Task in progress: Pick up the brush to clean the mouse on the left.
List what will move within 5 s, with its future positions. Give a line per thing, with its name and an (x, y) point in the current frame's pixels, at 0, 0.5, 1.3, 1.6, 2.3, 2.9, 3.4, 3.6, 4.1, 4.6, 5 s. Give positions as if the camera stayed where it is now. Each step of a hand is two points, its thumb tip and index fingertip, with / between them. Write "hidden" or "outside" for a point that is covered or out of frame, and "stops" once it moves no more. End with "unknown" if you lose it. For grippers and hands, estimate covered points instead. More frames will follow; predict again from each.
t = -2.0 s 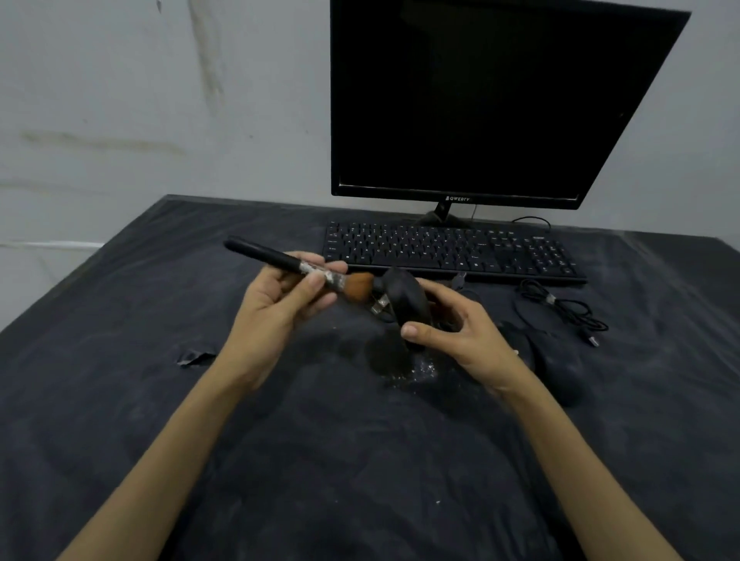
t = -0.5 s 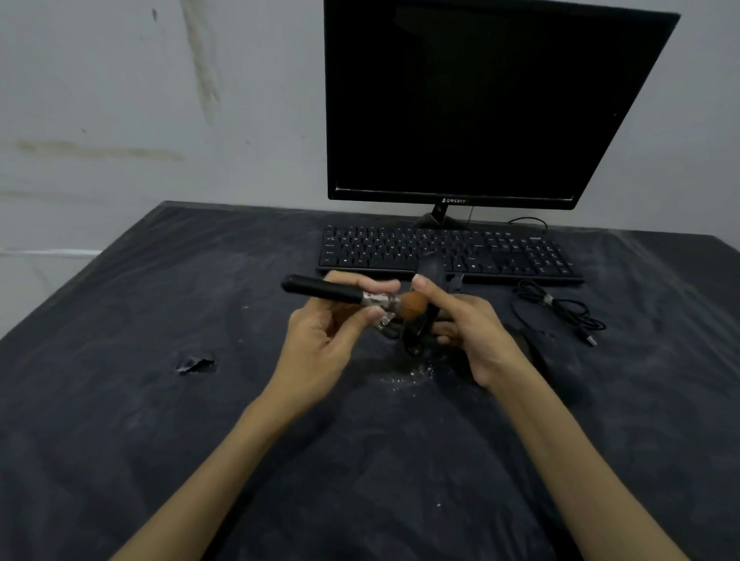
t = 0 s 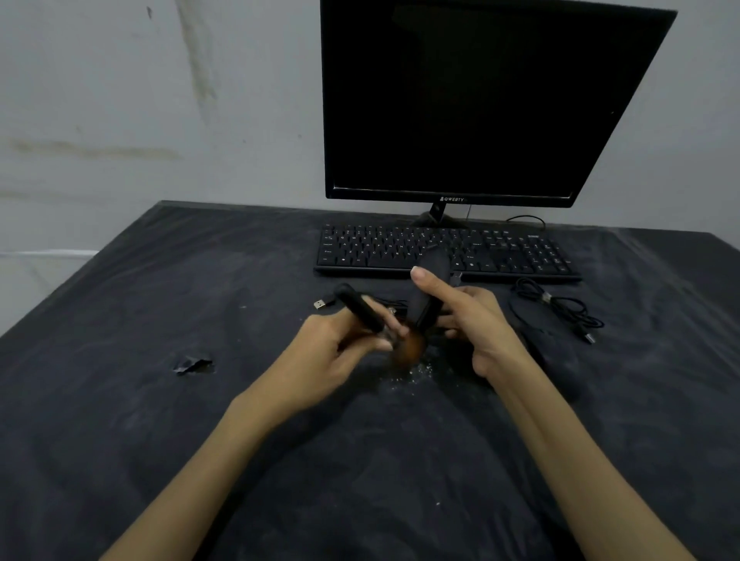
black-handled makeup brush: (377, 325) (372, 325) (358, 276) (354, 295) (224, 240) (362, 297) (473, 284) (458, 308) (496, 282) (447, 317) (471, 317)
black wired mouse: (428, 289) (436, 286) (432, 299) (441, 291) (379, 353) (376, 384) (382, 375) (387, 366) (397, 365) stops
left hand: (386, 337)/(397, 325) (382, 335)/(389, 323) (384, 293)/(392, 272) (372, 309)/(381, 294) (258, 250)/(256, 232) (375, 313)/(371, 271) (384, 372)/(367, 311) (406, 399)/(372, 310) (392, 405)/(378, 303) stops
right hand: (414, 268)/(425, 296) (431, 265)/(423, 287) (453, 277)/(407, 281) (466, 268)/(412, 273) (377, 394)/(363, 326) (380, 318)/(371, 303) (450, 286)/(446, 296) (441, 308)/(442, 313) (473, 280)/(466, 281) (428, 316)/(425, 319) (453, 318)/(448, 321)

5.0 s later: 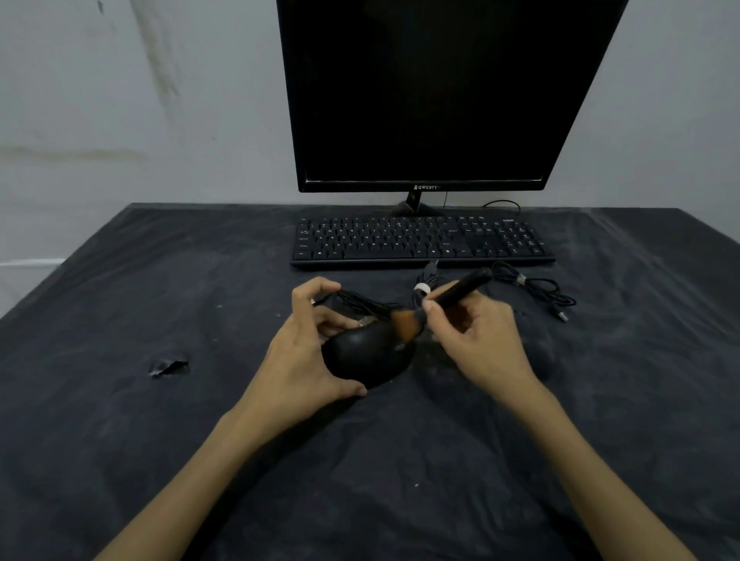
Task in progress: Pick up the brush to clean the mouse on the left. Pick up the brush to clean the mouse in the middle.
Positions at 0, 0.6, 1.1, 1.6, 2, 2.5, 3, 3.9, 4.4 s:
black-handled makeup brush: (443, 302) (427, 321) (476, 305) (577, 283) (605, 293) (592, 296) (528, 299) (645, 287) (611, 320)
black wired mouse: (368, 353) (359, 354) (366, 347) (408, 331) hidden hidden hidden hidden (413, 318)
black mouse with white logo: (474, 345) (474, 345) (474, 345) (474, 345) (474, 345) (481, 337) (467, 335) (463, 338) (473, 366)
left hand: (367, 392)/(344, 291) (377, 392)/(333, 289) (384, 370)/(329, 294) (443, 346)/(390, 282) (501, 367)/(469, 272) (505, 385)/(489, 267) (486, 398)/(468, 261) (489, 386)/(474, 266) (543, 381)/(529, 272)
right hand: (425, 304)/(421, 307) (409, 324)/(401, 323) (457, 305)/(449, 308) (560, 271)/(548, 285) (590, 278)/(577, 293) (579, 282)/(567, 294) (508, 299)/(503, 297) (623, 277)/(614, 280) (589, 313)/(580, 326)

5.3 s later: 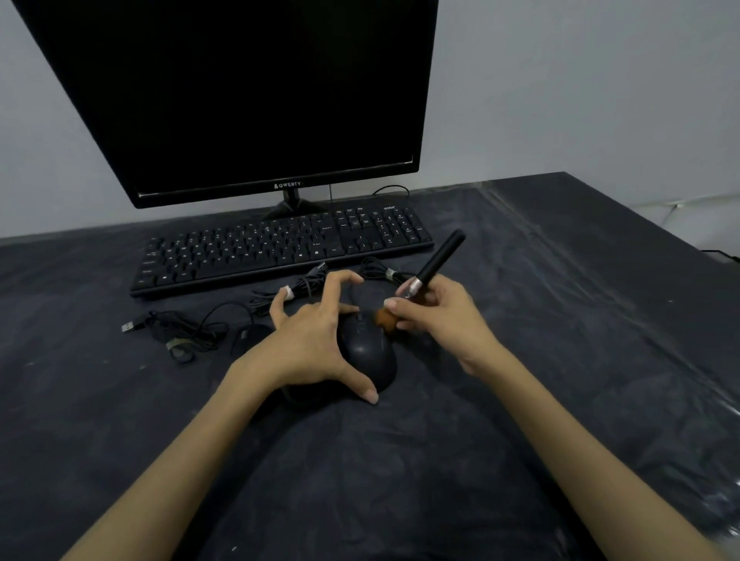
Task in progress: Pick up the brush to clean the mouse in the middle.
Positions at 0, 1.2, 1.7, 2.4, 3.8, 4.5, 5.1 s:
black-handled makeup brush: (420, 281) (404, 305) (444, 269) (425, 301) (417, 281) (437, 271) (415, 285)
left hand: (384, 392)/(365, 280) (383, 399)/(368, 279) (382, 400)/(368, 281) (381, 398)/(368, 278) (384, 406)/(366, 270) (388, 392)/(353, 255) (401, 385)/(353, 237)
right hand: (385, 301)/(395, 294) (371, 341)/(395, 328) (404, 283)/(414, 284) (388, 320)/(392, 313) (375, 311)/(378, 303) (400, 290)/(401, 285) (379, 314)/(379, 307)

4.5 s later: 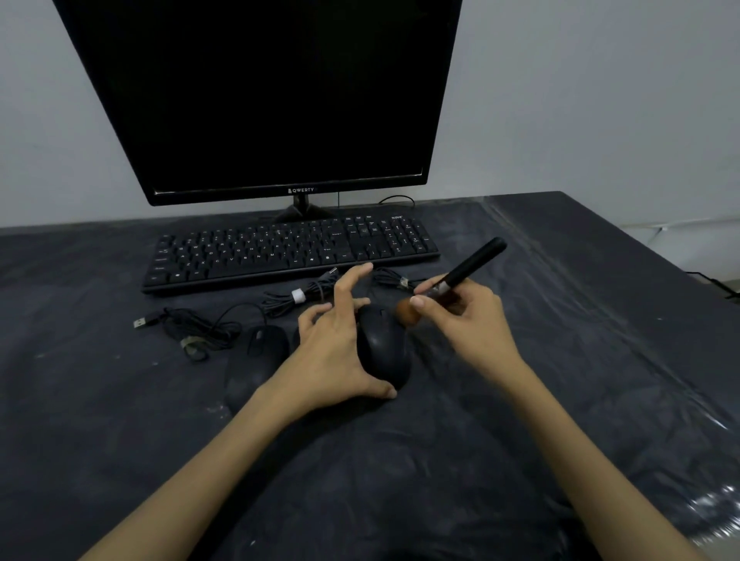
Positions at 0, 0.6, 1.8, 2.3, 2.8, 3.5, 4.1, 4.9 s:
black-handled makeup brush: (450, 281) (431, 294) (438, 274) (465, 276) (483, 275) (456, 281) (403, 320) (383, 322)
black mouse with white logo: (319, 392) (319, 392) (319, 392) (319, 392) (319, 392) (319, 392) (330, 354) (352, 331)
plain dark wired mouse: (383, 347) (392, 348) (387, 348) (374, 346) (380, 341) (396, 321) (390, 326) (390, 326)
left hand: (400, 395)/(374, 262) (414, 389)/(375, 245) (406, 398)/(368, 245) (406, 387)/(350, 243) (412, 377)/(367, 243) (406, 345)/(377, 253) (350, 401)/(344, 285) (258, 428)/(258, 319)
right hand: (413, 298)/(415, 293) (396, 320)/(396, 313) (403, 299)/(404, 291) (422, 288)/(424, 288) (444, 280)/(446, 282) (423, 290)/(426, 291) (376, 331)/(388, 351) (355, 337)/(364, 349)

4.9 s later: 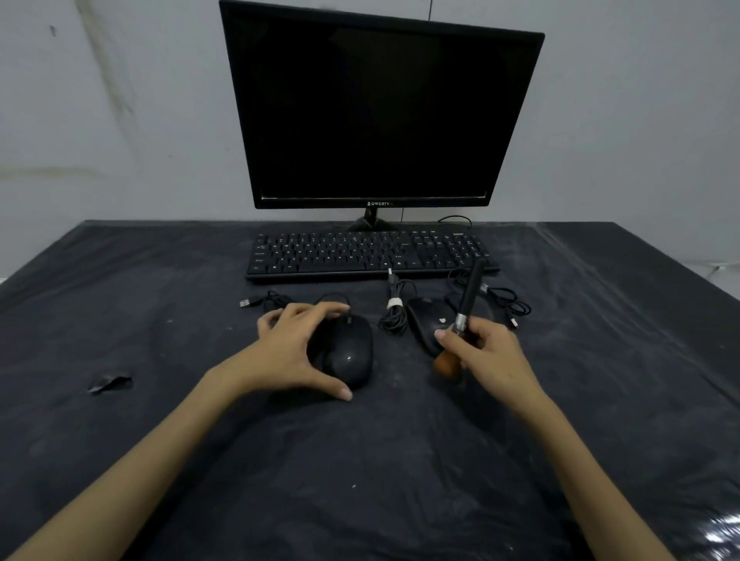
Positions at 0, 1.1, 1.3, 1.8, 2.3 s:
black-handled makeup brush: (462, 317) (425, 311) (395, 317) (248, 350) (250, 356)
black wired mouse: (346, 350) (373, 324) (367, 322) stops
left hand: (354, 395)/(352, 305) (379, 353)/(367, 293) (358, 340)/(354, 300) (202, 315)/(208, 296) (237, 321)/(255, 304)
right hand: (438, 328)/(443, 340) (401, 327)/(403, 309) (370, 334)/(379, 319) (218, 372)/(249, 360) (256, 334)/(258, 329)

